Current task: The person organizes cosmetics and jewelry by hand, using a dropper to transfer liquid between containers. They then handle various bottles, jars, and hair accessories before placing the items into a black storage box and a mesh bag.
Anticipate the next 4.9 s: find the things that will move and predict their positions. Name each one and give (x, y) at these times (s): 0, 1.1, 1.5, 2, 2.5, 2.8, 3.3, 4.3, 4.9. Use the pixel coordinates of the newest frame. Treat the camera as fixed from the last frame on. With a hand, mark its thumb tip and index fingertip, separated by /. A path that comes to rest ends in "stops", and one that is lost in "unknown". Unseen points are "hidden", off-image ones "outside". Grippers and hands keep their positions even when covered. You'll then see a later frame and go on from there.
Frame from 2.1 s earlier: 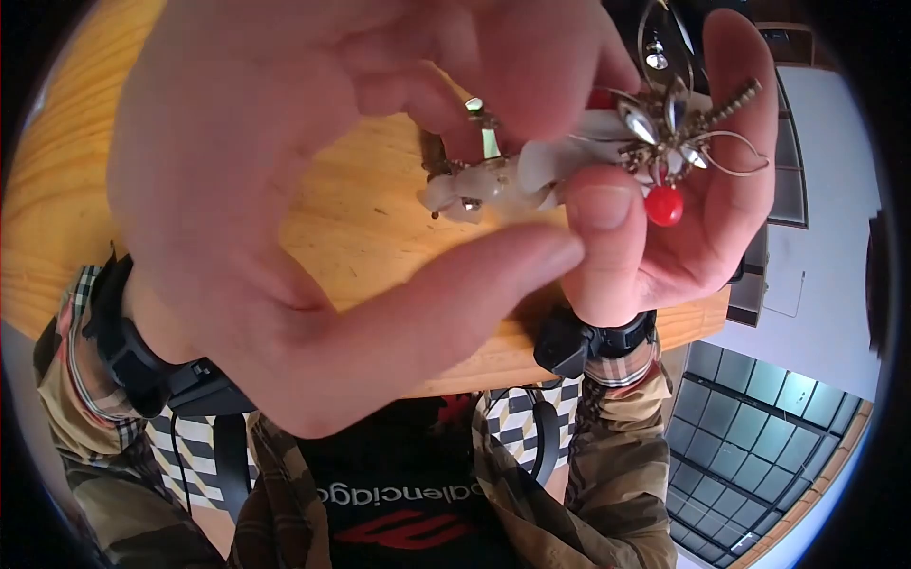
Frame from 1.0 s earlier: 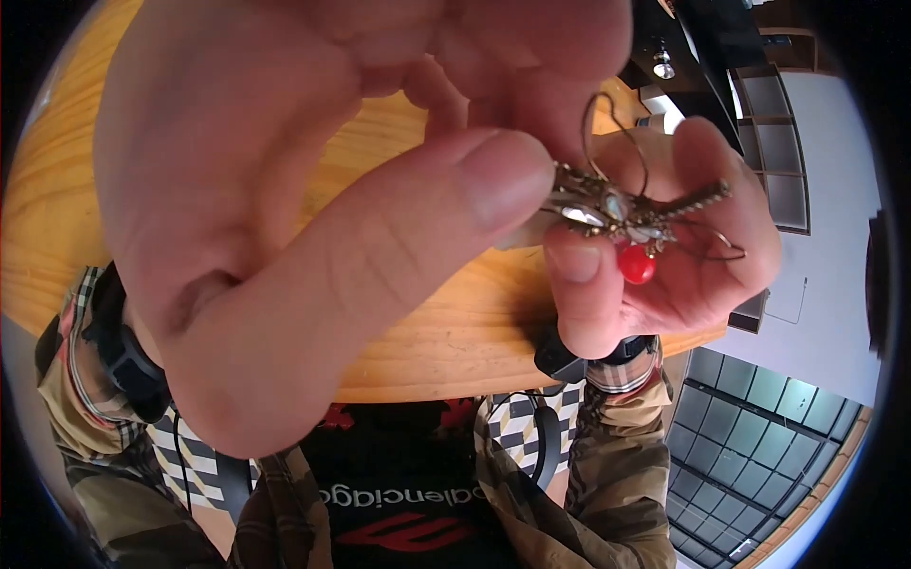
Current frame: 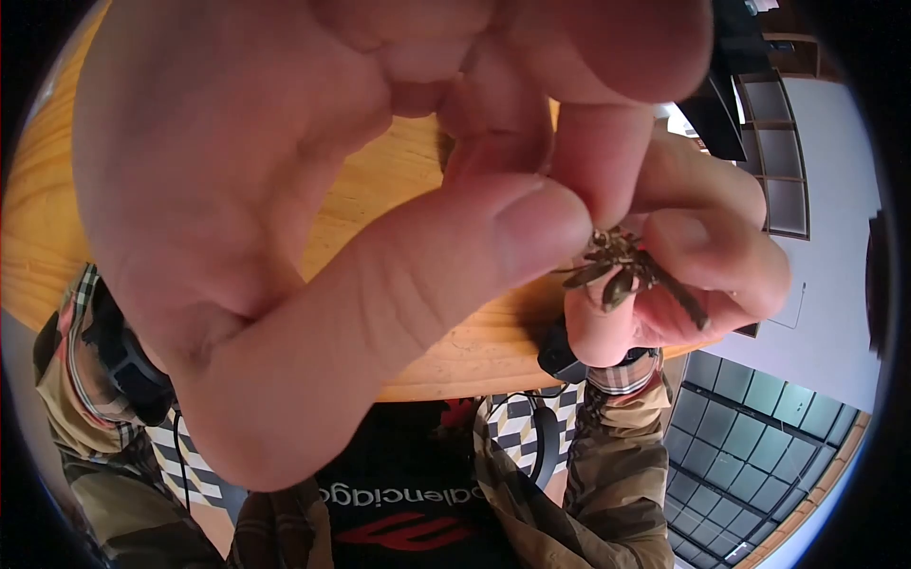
gold hair ornament with white flowers and red beads: (609, 256) (586, 304) (569, 250) (577, 235) (565, 107) (632, 141) (568, 148) (552, 155) (558, 154)
left hand: (426, 201)/(460, 36) (377, 174)/(431, 42) (359, 145)/(422, 36) (320, 127)/(407, 33) (311, 153)/(341, 37) (255, 172)/(340, 49) (511, 271)/(456, 98) (441, 230)/(437, 114) (462, 283)/(467, 155)
right hand: (662, 235)/(667, 160) (635, 337)/(674, 336) (652, 329)/(688, 350) (612, 344)/(665, 326) (601, 310)/(653, 285) (549, 281)/(642, 259) (544, 260)/(632, 208) (548, 269)/(613, 185) (520, 315)/(586, 187)

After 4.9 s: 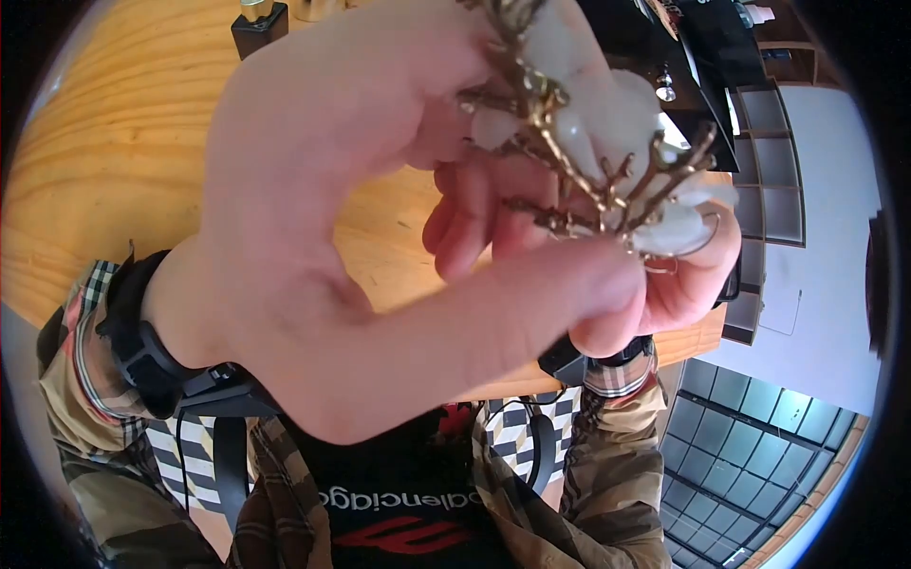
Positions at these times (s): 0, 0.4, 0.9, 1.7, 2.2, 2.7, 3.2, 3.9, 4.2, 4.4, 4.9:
gold hair ornament with white flowers and red beads: (605, 149) (608, 171) (595, 170) (542, 231) (515, 373) (517, 407) (553, 238) (576, 167) (562, 182) (579, 175) (555, 186)
left hand: (530, 255)/(536, 143) (540, 274)/(506, 150) (535, 231)/(477, 138) (532, 360)/(508, 219) (522, 394)/(518, 256) unknown
right hand: (565, 295)/(617, 182) (550, 356)/(601, 241) (552, 350)/(590, 238) (522, 366)/(550, 258) (517, 335)/(533, 267) (526, 316)/(538, 263) (528, 272)/(652, 218) (695, 246)/(813, 201) (676, 281)/(813, 185) (647, 283)/(798, 156) (673, 250)/(785, 139)

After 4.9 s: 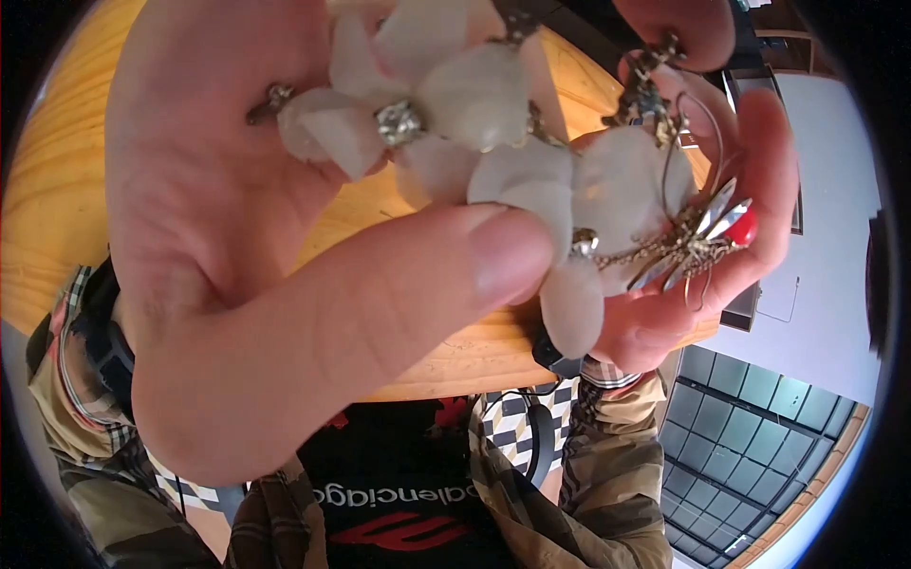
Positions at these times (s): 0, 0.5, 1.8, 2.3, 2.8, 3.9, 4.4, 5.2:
gold hair ornament with white flowers and red beads: (527, 164) (518, 173) (594, 194) (588, 182) (570, 186) (592, 196) (583, 208) (570, 190)
right hand: (664, 233)/(788, 110) (634, 414)/(684, 77) (638, 362)/(682, 95) (630, 354)/(681, 113) (619, 349)/(678, 131) (607, 339)/(669, 180) (590, 343)/(654, 212) (593, 288)/(642, 218)

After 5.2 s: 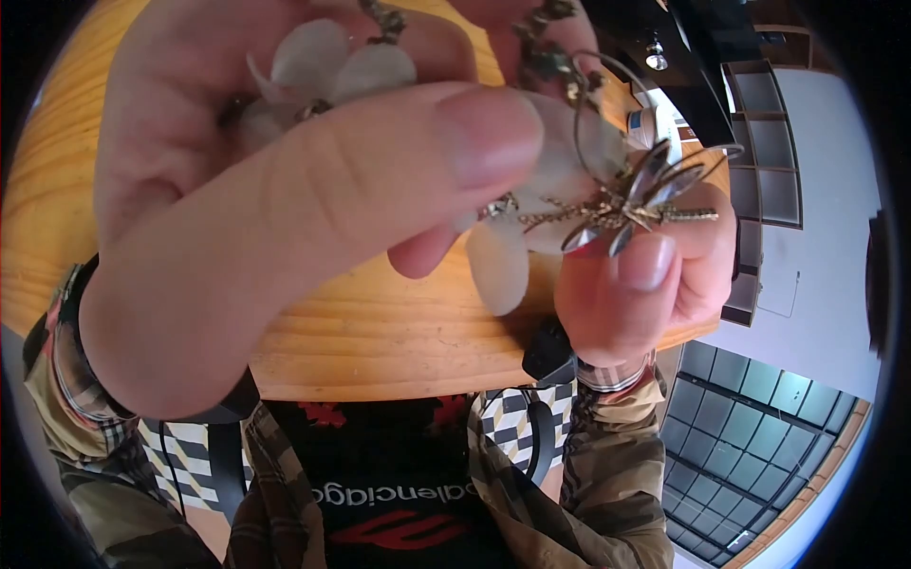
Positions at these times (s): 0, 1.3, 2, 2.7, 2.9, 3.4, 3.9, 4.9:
gold hair ornament with white flowers and red beads: (562, 171) (553, 169) (512, 140) (501, 166) (493, 174) (465, 166) (519, 151) (467, 127)
right hand: (590, 274)/(640, 200) (656, 201)/(751, 142) (630, 354)/(786, 146) (616, 286)/(800, 260) (615, 316)/(801, 286) (599, 271)/(757, 117) (575, 296)/(743, 115) (593, 231)/(667, 186)

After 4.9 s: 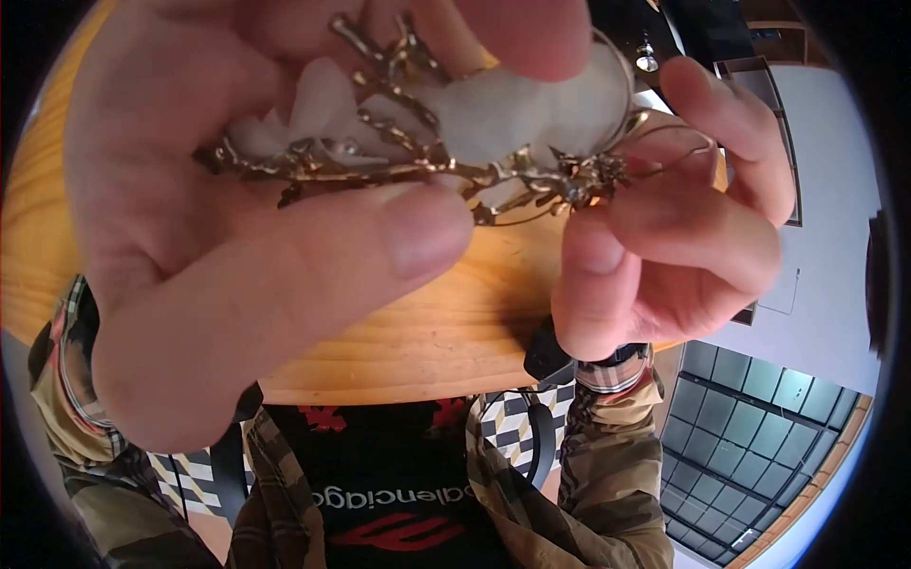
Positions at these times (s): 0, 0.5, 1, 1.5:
gold hair ornament with white flowers and red beads: (463, 135) (431, 142) (504, 143) (476, 120)
left hand: (386, 290)/(331, 35) (388, 282)/(348, 14) (456, 341)/(425, 2) (319, 288)/(257, 39)
right hand: (586, 231)/(657, 186) (614, 256)/(741, 136) (638, 304)/(776, 181) (601, 329)/(784, 179)

